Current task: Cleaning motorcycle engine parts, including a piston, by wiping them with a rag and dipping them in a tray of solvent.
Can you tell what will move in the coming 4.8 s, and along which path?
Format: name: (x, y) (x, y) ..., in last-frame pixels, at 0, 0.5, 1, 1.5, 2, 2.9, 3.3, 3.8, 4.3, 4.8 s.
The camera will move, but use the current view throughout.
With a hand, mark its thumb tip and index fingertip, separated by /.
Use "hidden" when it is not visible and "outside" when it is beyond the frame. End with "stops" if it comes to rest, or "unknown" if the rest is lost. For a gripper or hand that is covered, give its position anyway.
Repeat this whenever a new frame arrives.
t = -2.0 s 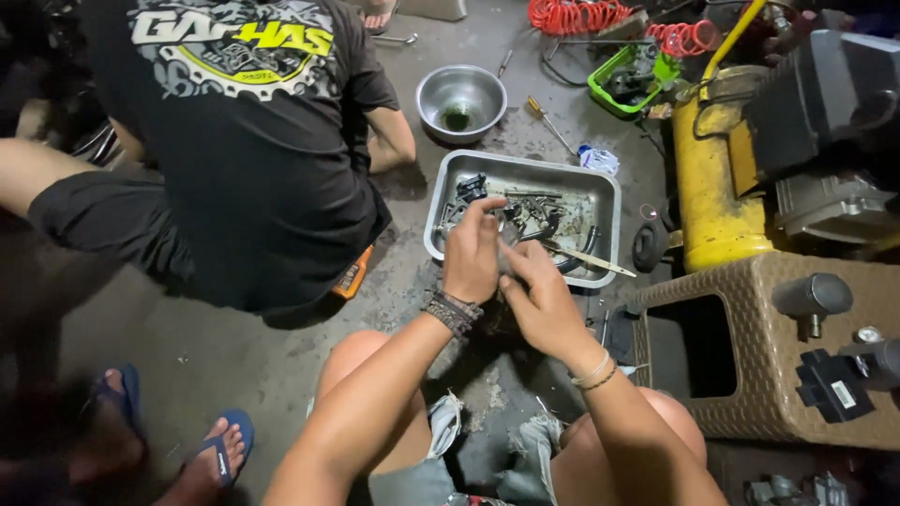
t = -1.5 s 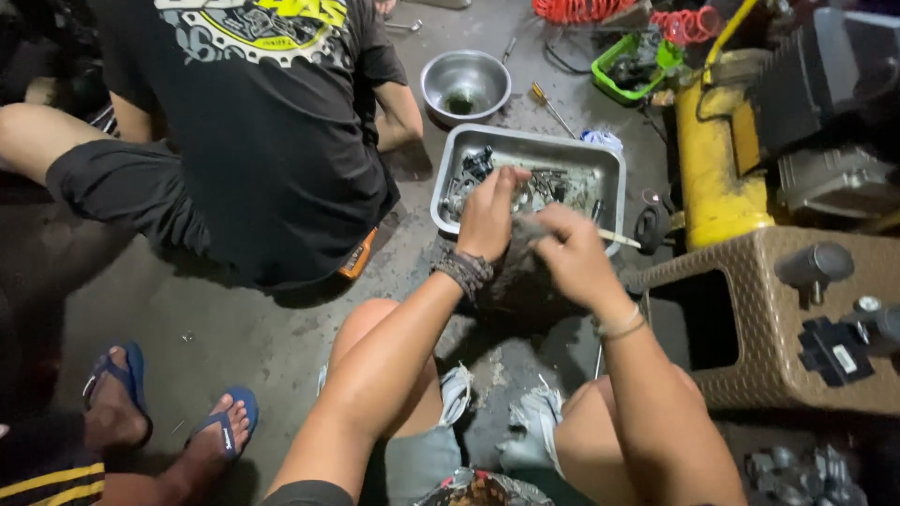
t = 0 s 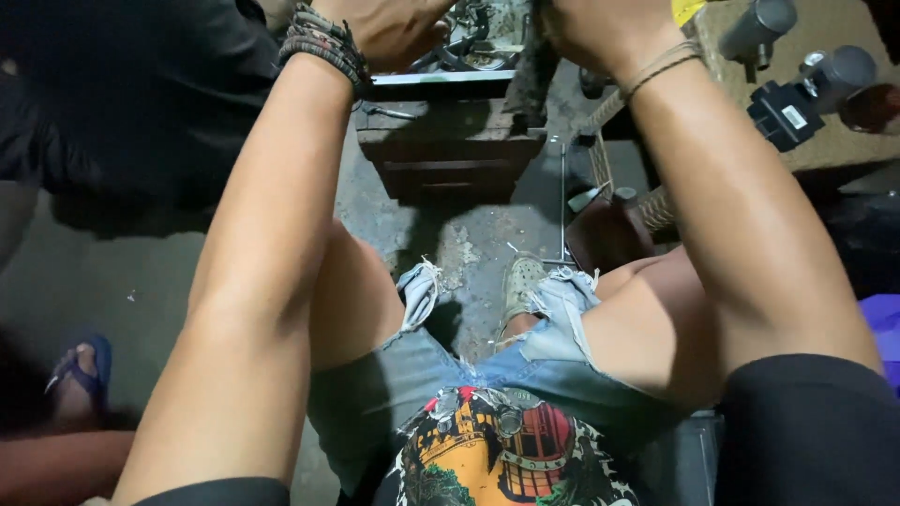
dirty gray rag: (532, 50) (534, 56) (537, 43) outside (512, 50) (518, 19) (510, 28) (552, 17) (554, 52) (534, 42)

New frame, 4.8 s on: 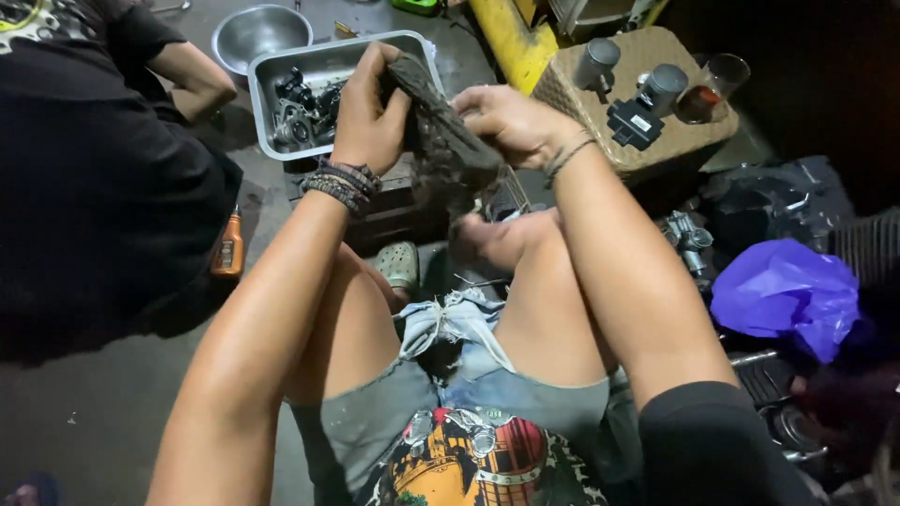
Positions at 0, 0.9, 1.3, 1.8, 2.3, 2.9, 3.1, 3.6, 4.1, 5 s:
dirty gray rag: (443, 134) (401, 93) (414, 35) (380, 74) (398, 79) (356, 96) (364, 80) (376, 77) (390, 66) (391, 86)
left hand: (404, 96)/(408, 68) outside (361, 12)/outside (260, 24)/outside (215, 17)/outside (284, 44)/(354, 75) (298, 27)/(363, 47) (288, 21)/(386, 56) (302, 19)/(397, 44) (325, 48)/outside
right hand: (467, 134)/(450, 121) (352, 84)/(339, 94) (367, 3)/(354, 24) (365, 38)/(350, 63) (367, 35)/(368, 12) (315, 138)/(314, 89) (323, 105)/(334, 94) (350, 78)/(361, 80) (353, 46)/(368, 55) (352, 108)/(380, 42)

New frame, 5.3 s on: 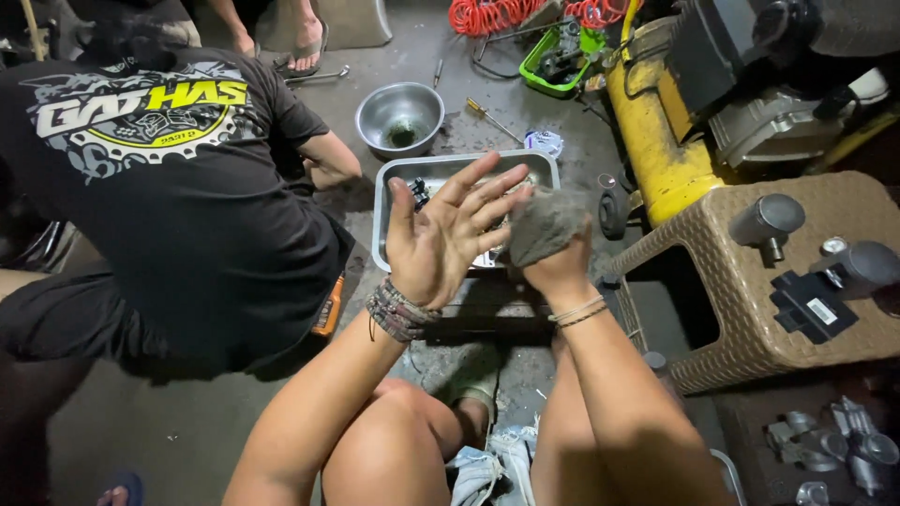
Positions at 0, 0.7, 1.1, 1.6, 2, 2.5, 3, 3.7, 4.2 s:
dirty gray rag: (547, 225) (566, 224) (533, 250) (459, 229) (454, 181) (489, 235) (417, 250) (484, 275) (520, 269)
left hand: (384, 180)/(495, 151) (482, 215)/(560, 213) (552, 284)/(544, 197) (429, 191)/(438, 223) (447, 209)/(460, 206) (482, 242)/(477, 235) (404, 179)/(411, 184) (488, 212)/(474, 206) (569, 298)/(559, 238)
right hand: (494, 226)/(532, 193) (513, 194)/(519, 200) (508, 205)/(494, 193) (441, 246)/(430, 218) (613, 196)/(537, 175) (512, 205)/(431, 239) (471, 299)/(478, 222) (472, 317)/(485, 245) (505, 277)/(520, 221)

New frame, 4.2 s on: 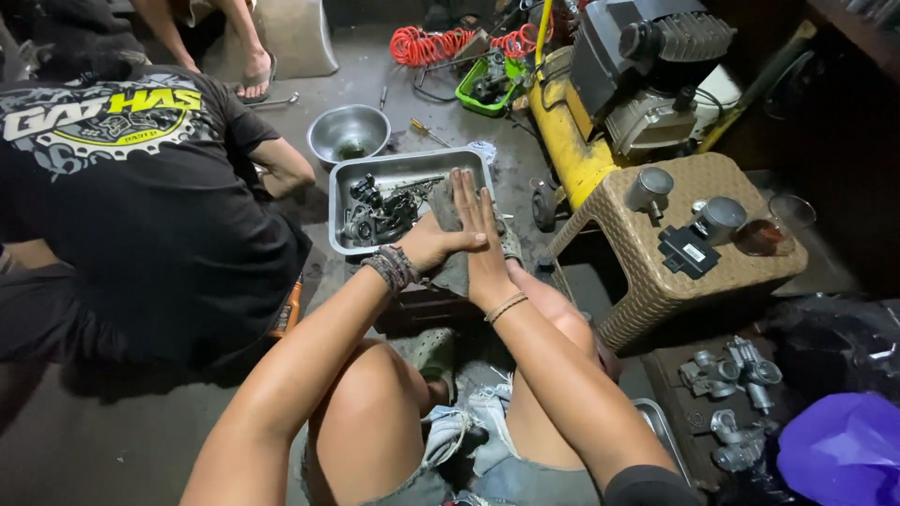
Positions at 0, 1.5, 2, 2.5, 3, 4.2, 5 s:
dirty gray rag: (446, 225) (412, 214) (420, 231) (459, 215) (458, 229) (501, 205) (488, 219)
left hand: (486, 244)/(478, 203) (436, 222)/(403, 228) (435, 236)/(423, 249) (460, 302)/(452, 227) (472, 304)/(472, 229) (467, 284)/(470, 222) (464, 266)/(463, 226)
right hand: (434, 231)/(441, 182) (415, 249)/(418, 203) (414, 239)/(430, 171) (410, 208)/(396, 205) (434, 207)/(425, 204) (482, 193)/(488, 174) (456, 217)/(456, 223)

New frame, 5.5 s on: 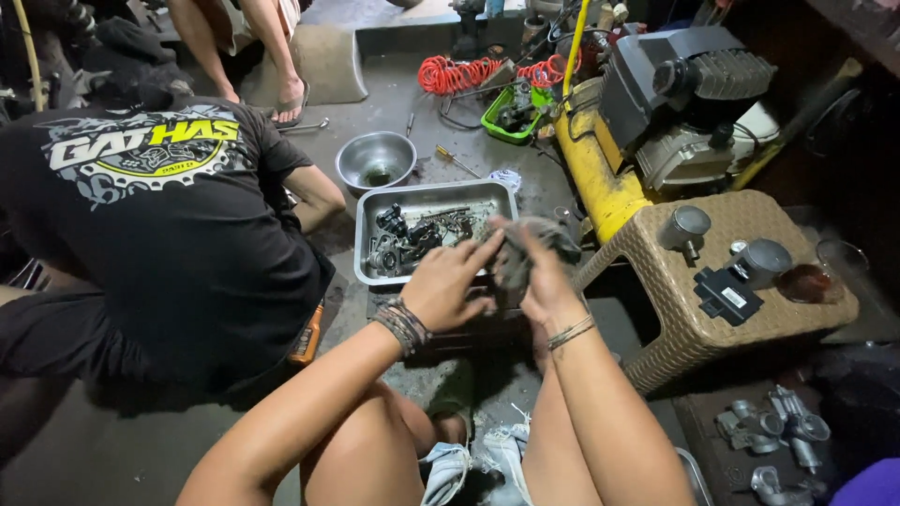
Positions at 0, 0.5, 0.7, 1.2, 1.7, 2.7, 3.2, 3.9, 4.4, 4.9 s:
dirty gray rag: (532, 250) (498, 261) (499, 251) (513, 262) (508, 233) (484, 236) (496, 236) (464, 255) (484, 260) (468, 277)
left hand: (486, 303)/(496, 232) (482, 310)/(492, 235) (486, 307)/(495, 226) (491, 322)/(508, 251) (489, 314)/(499, 238) (481, 338)/(477, 281) (492, 310)/(487, 267) (501, 344)/(498, 305) (492, 316)/(498, 277) (456, 290)/(463, 229)
right hand: (522, 220)/(504, 239) (436, 277)/(453, 275) (440, 265)/(464, 253) (450, 275)/(460, 256) (483, 237)/(486, 258) (453, 262)/(463, 265) (466, 245)/(480, 251) (455, 275)/(480, 277) (471, 265)/(485, 262) (479, 280)/(464, 262)

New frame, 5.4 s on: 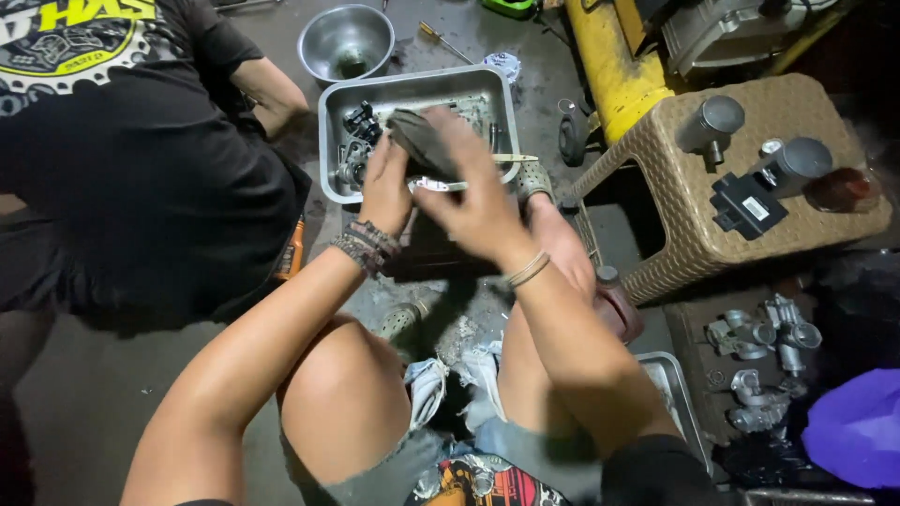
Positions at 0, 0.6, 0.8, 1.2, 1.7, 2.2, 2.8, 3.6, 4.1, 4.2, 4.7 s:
dirty gray rag: (422, 143) (445, 145) (547, 152) (695, 287) hidden hidden (575, 138) (437, 161) (459, 122) (426, 125) (415, 128)
large gray metal piston: (796, 166) (796, 166) (796, 166) (796, 166) (795, 160) (796, 158) (620, 136) (402, 145) (386, 136) (390, 141) (400, 151)
left hand: (407, 156)/(417, 135) (349, 114)/(397, 93) (361, 108)/(409, 97) (371, 113)/(427, 115) (382, 111)/(433, 119) (397, 119)/(434, 127) (459, 152)/(454, 130) (411, 182)/(400, 137) (411, 161)/(385, 107) (415, 171)/(395, 115) (412, 177)/(395, 120)
right hand: (417, 187)/(427, 116) (481, 166)/(437, 143) (564, 165)/(537, 132) (735, 249)/(725, 257) (769, 176)/(826, 146) (782, 178)/(831, 170) (614, 168)/(647, 114) (404, 169)/(411, 120) (442, 103)/(447, 63) (408, 128)/(405, 101) (400, 134)/(390, 111)

